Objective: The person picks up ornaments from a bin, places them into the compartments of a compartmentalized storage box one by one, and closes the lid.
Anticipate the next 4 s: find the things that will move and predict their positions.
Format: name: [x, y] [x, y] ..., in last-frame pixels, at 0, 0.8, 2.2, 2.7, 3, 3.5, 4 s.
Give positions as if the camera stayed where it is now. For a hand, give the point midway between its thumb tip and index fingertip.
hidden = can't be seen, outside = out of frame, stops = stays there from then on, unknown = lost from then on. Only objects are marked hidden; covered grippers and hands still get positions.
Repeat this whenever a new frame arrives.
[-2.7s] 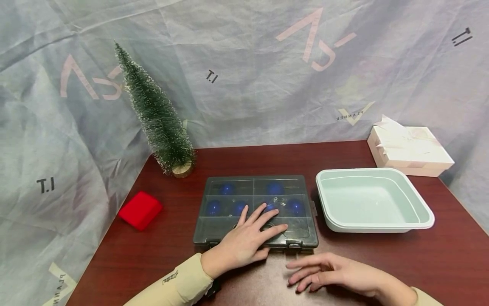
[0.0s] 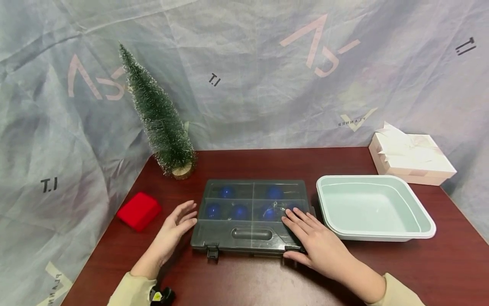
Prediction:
left hand: [198, 210] [205, 217] stops
right hand: [286, 237] [286, 235] [225, 250] [217, 255] [212, 252] [212, 236] [212, 234]

